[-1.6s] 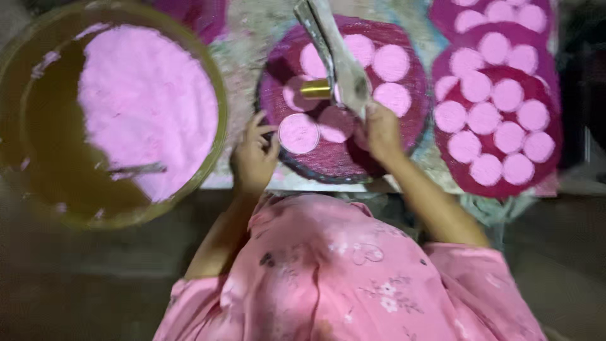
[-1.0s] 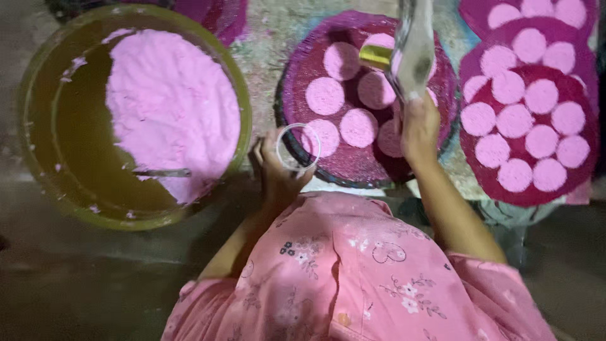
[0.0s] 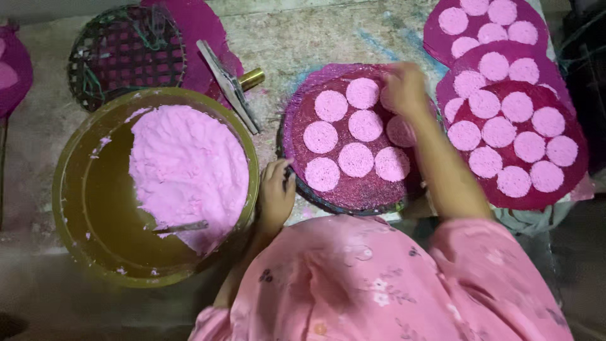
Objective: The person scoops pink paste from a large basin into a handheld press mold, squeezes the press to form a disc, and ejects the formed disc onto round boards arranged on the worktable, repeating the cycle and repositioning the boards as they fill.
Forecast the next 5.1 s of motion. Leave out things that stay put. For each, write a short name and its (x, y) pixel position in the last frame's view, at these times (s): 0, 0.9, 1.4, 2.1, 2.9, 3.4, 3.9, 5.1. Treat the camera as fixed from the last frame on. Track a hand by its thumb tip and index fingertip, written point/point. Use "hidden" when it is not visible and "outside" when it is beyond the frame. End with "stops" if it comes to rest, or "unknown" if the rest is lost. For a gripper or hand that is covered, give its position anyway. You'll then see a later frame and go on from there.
metal lever press with brass barrel: (232, 86) (232, 86) (232, 86) (232, 86) (232, 86) (232, 86) (232, 86) (242, 72)
thin white ring mold: (273, 206) (270, 205) (270, 205) (270, 205) (270, 205) (270, 205) (270, 205) (245, 228)
dark red mesh mat with pink discs: (360, 135) (368, 124) (355, 132) (443, 53) (431, 43) stops
plain magenta mesh mat: (295, 118) (295, 118) (295, 118) (295, 118) (415, 93) (383, 105) (352, 137) (317, 153)
left hand: (293, 175)/(290, 160) (301, 132)/(293, 125) (296, 137)/(289, 132) (396, 30)/(384, 27) (317, 118)/(303, 101) (279, 185)/(259, 170) (281, 217)/(275, 208) (248, 235)/(250, 219)
right hand: (380, 69)/(383, 62) (413, 94)/(423, 81) (410, 101)/(413, 96) outside (401, 122)/(411, 113) (381, 160)/(382, 155) (361, 196)/(358, 187) (248, 91)/(261, 82)

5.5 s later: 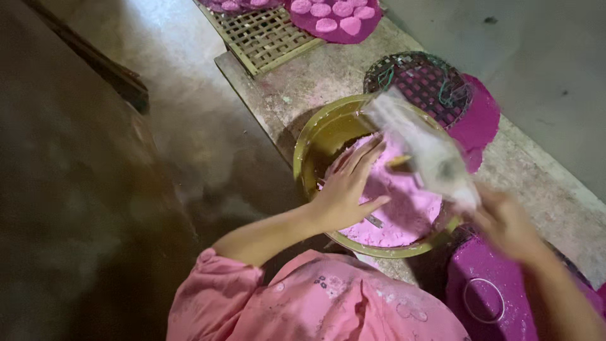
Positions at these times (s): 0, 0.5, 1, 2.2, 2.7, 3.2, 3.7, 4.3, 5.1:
metal lever press with brass barrel: (423, 156) (360, 260) (334, 193) (320, 162) (315, 160) (317, 159) (360, 183) (346, 155) (361, 181)
narrow metal spatula: (369, 218) (369, 218) (369, 218) (369, 218) (379, 224) (389, 230) (427, 195) (375, 172) (410, 192)
left hand: (383, 188)/(383, 159) (367, 251)/(379, 241) (318, 209)/(337, 213) (334, 169)/(323, 145) (337, 167)/(321, 141) (336, 165)/(325, 141) (367, 195)/(373, 161) (356, 165)/(352, 135) (365, 182)/(366, 143)
right hand: (457, 206)/(451, 192) (407, 280)/(409, 271) (456, 229)/(454, 214) (361, 201)/(356, 182) (347, 196)/(347, 196) (388, 245)/(388, 239) (447, 213)/(444, 199) (388, 213)/(385, 181) (422, 209)/(414, 202)

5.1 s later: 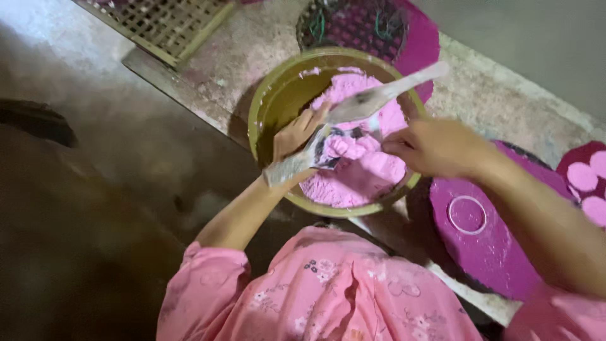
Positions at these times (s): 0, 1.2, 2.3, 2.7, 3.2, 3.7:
metal lever press with brass barrel: (327, 145) (312, 152) (310, 112) (268, 82) (435, 205) (498, 220)
narrow metal spatula: (377, 140) (349, 142) (345, 140) (318, 161) (292, 159) (292, 159)
left hand: (331, 144)/(320, 104) (314, 158)/(315, 124) (317, 120)/(303, 80) (291, 107)/(291, 99) (424, 224)/(436, 202) (506, 245)/(505, 225)
right hand: (392, 154)/(383, 149) (396, 156)/(392, 151) (357, 155)/(349, 132) (342, 173)/(333, 157) (563, 239)/outside (587, 276)/(578, 220)

